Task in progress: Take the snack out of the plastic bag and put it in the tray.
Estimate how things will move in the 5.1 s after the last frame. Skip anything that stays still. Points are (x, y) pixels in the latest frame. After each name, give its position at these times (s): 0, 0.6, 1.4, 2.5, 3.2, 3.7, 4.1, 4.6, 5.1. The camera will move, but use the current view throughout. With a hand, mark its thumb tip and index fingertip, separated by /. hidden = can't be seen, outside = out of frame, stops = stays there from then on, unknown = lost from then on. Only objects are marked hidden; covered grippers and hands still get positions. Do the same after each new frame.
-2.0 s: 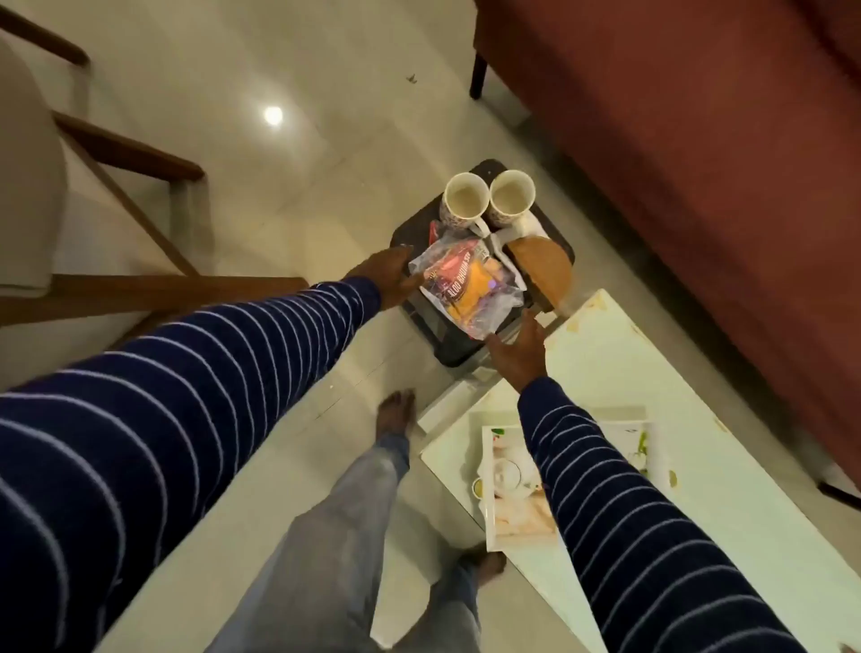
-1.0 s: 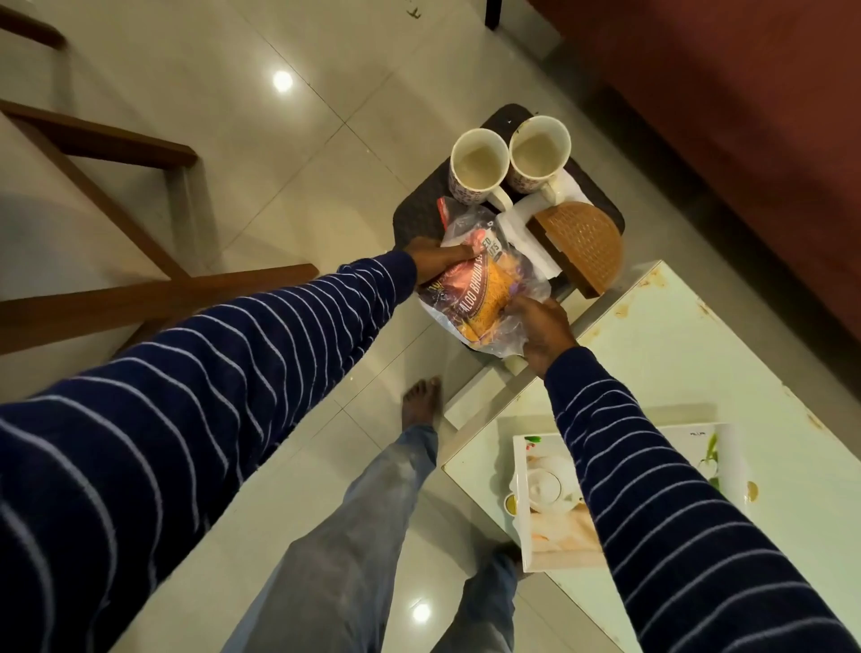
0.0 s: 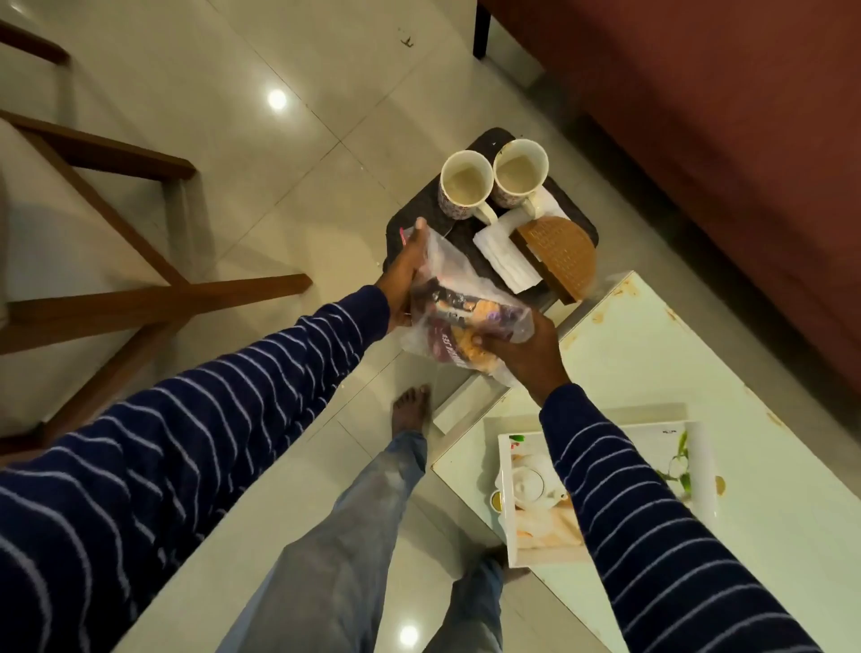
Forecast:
clear plastic bag with red zip: (457, 307) (647, 454) hidden hidden hidden hidden hidden hidden hidden
left hand: (422, 224)/(438, 262) (658, 362)/(624, 349) unknown
right hand: (475, 343)/(496, 311) (657, 488)/(679, 482) unknown

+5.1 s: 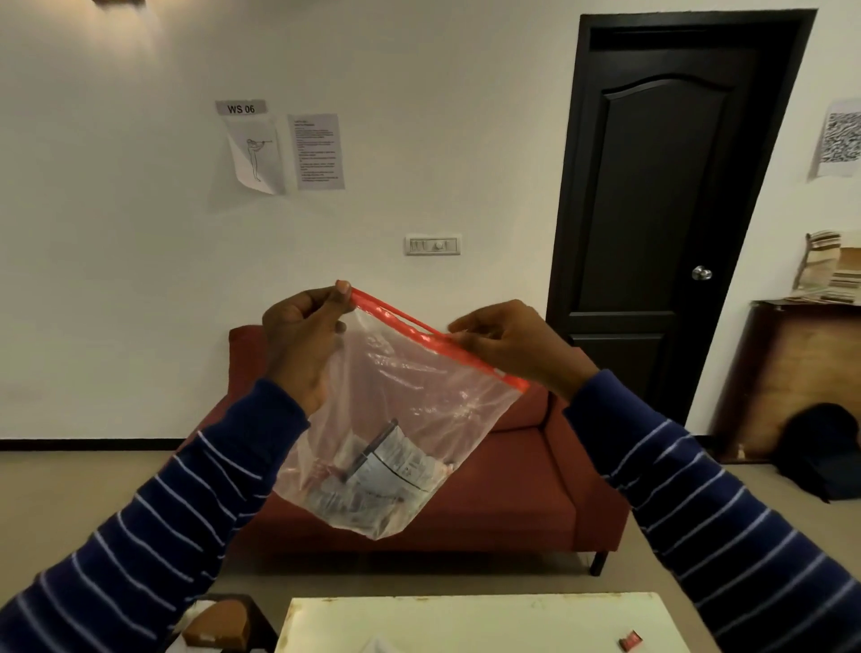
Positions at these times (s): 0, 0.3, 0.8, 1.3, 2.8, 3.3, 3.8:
clear plastic bag with red zip: (390, 411) (408, 441) (430, 471) (442, 469) (389, 585) (333, 633) outside
red and orange aloo bhujia packet: hidden hidden hidden hidden hidden (383, 560) outside
left hand: (349, 285)/(353, 296) (366, 308)/(372, 320) (402, 384)/(373, 342) (401, 411)/(414, 402) (380, 524)/(396, 495) (316, 641)/(323, 598) outside
right hand: (452, 337)/(445, 329) (417, 349)/(409, 354) (416, 376)/(412, 381) (424, 380)/(414, 380) (372, 546)/(362, 533) (422, 547)/(402, 539) outside/(368, 648)

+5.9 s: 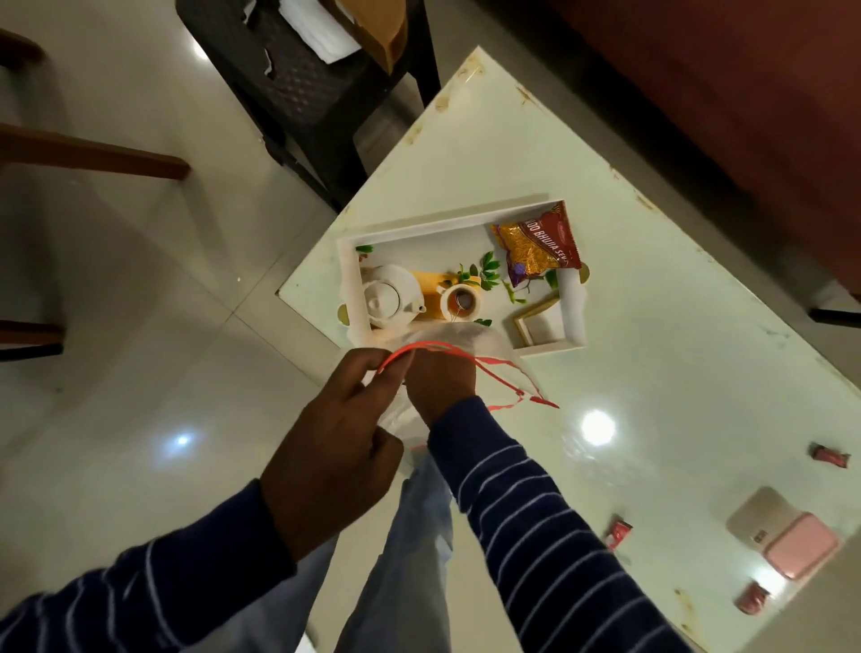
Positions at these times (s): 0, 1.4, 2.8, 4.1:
clear plastic bag with red zip: (455, 377) (427, 347) (436, 407) (381, 395)
salted peanuts packet: hidden (557, 295) (474, 322) (474, 322)
red and orange aloo bhujia packet: hidden (412, 341) (416, 413) (479, 276)
left hand: (391, 438)/(404, 375) (370, 388)/(378, 317) (404, 464)/(405, 389) (358, 433)/(347, 358)
right hand: (415, 363)/(418, 364) (534, 317)/(540, 298) (413, 419)/(398, 398) (507, 294)/(523, 280)

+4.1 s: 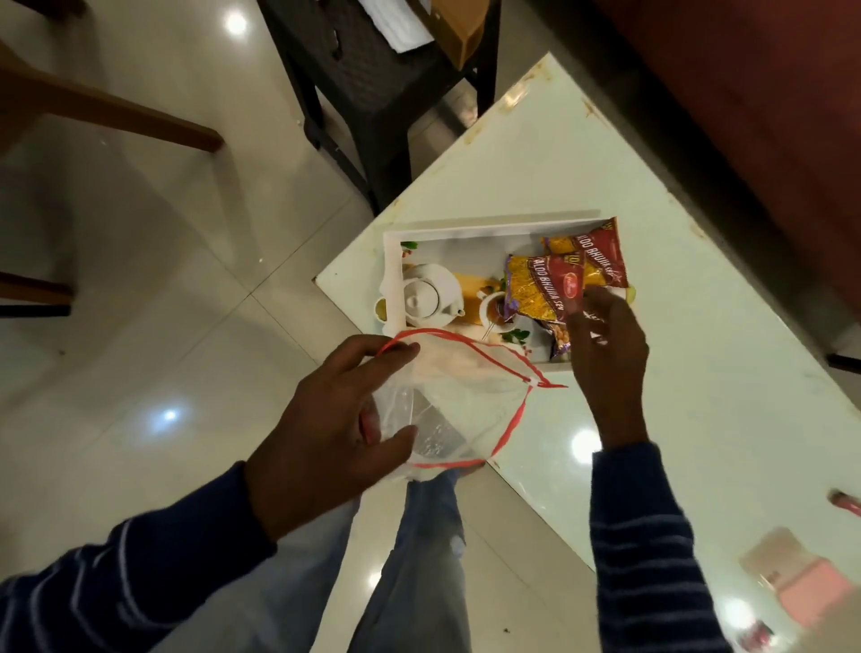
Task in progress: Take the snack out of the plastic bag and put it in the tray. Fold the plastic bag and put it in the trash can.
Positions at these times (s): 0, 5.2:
clear plastic bag with red zip: (455, 401) outside
left hand: (432, 439)/(419, 358) outside
right hand: (575, 309)/(587, 296) outside

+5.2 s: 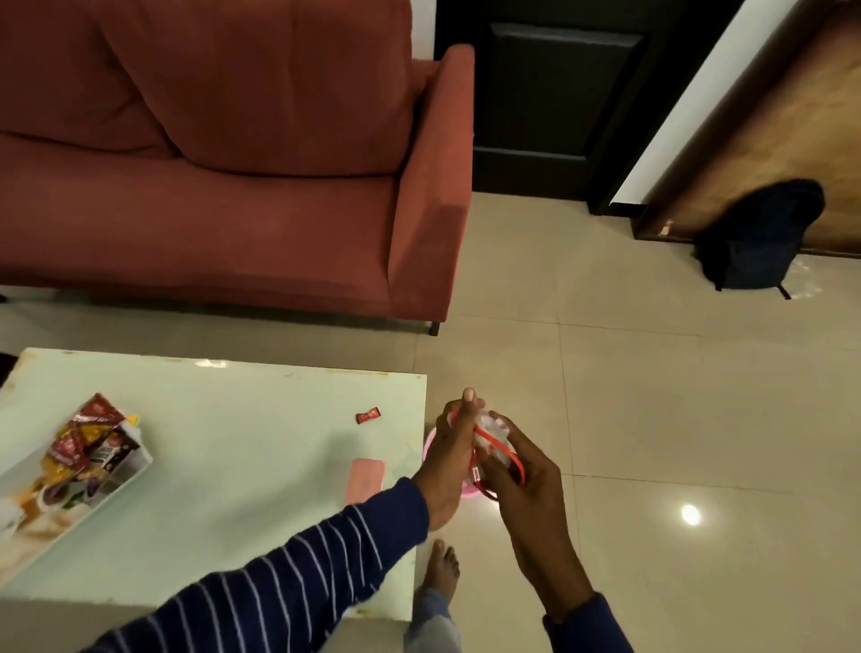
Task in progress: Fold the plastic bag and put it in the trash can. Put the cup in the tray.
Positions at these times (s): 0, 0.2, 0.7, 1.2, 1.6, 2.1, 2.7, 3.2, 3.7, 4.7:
clear plastic bag with red zip: (491, 447) (506, 429) (468, 459) (452, 459) (452, 459) (452, 459) (452, 459) hidden hidden hidden
left hand: (486, 401)/(493, 405) (468, 399)/(465, 402) (404, 456)/(405, 458) (370, 463)/(375, 460) (189, 488)/(195, 489) outside outside outside outside outside
right hand: (488, 448)/(484, 419) (510, 430)/(509, 414) (466, 451)/(477, 436) (463, 442)/(471, 431) (352, 454)/(358, 443) (158, 564)/(162, 554) outside outside outside outside

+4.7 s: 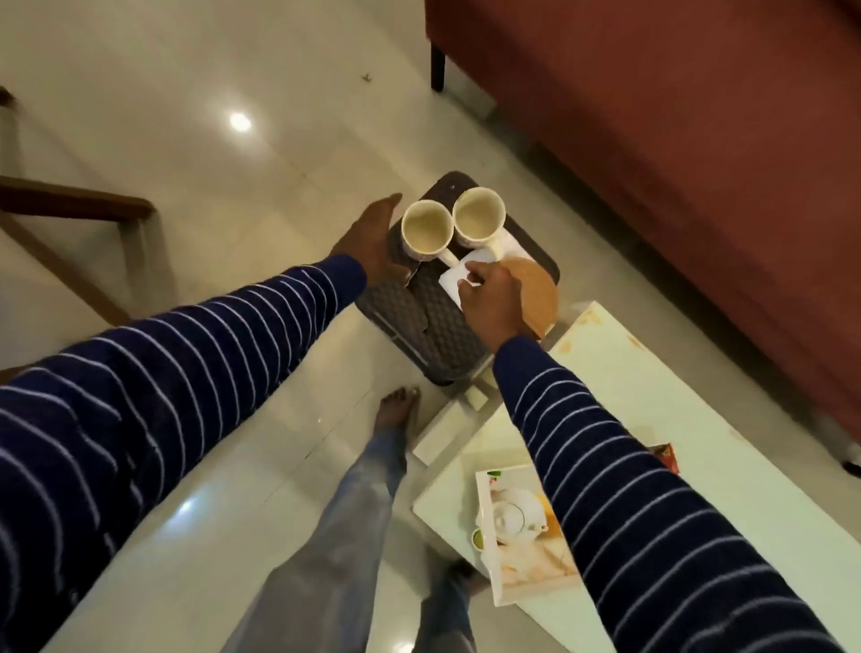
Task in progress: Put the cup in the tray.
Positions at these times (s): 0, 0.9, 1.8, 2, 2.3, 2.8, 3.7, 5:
white patterned mug: (426, 232) (444, 358) (514, 509) stops
white patterned mug: (478, 217) (478, 217) (478, 217) (478, 217) (478, 217) (478, 217) (513, 232) (537, 598)
left hand: (411, 278)/(393, 203) (459, 405)/(452, 338) (518, 547)/(533, 492) (513, 543)/(529, 489) (486, 515)/(511, 459) (433, 266)/(421, 223) (527, 275)/(525, 204) (523, 623)/(550, 578)
right hand: (464, 281)/(466, 267) (481, 410)/(473, 405) (525, 554)/(515, 561) (519, 553)/(513, 550) (565, 547)/(570, 536) (513, 309)/(516, 298) (541, 277)/(542, 264) (547, 644)/(542, 633)

